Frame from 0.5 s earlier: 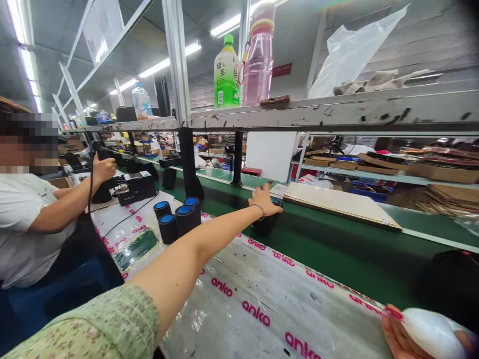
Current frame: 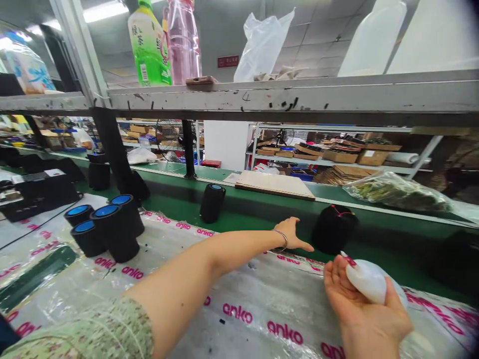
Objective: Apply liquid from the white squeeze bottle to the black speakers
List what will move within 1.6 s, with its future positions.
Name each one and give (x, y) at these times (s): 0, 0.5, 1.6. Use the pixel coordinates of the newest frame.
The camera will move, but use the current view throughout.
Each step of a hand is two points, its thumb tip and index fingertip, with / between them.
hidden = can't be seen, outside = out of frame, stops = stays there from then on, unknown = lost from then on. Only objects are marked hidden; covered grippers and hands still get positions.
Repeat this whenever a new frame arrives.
white squeeze bottle: (373, 281) (365, 280) (339, 253)
left hand: (316, 251)/(299, 220) (331, 251)/(310, 220) unknown
right hand: (377, 283)/(350, 264) (376, 281)/(347, 262) (340, 236)/(327, 233)

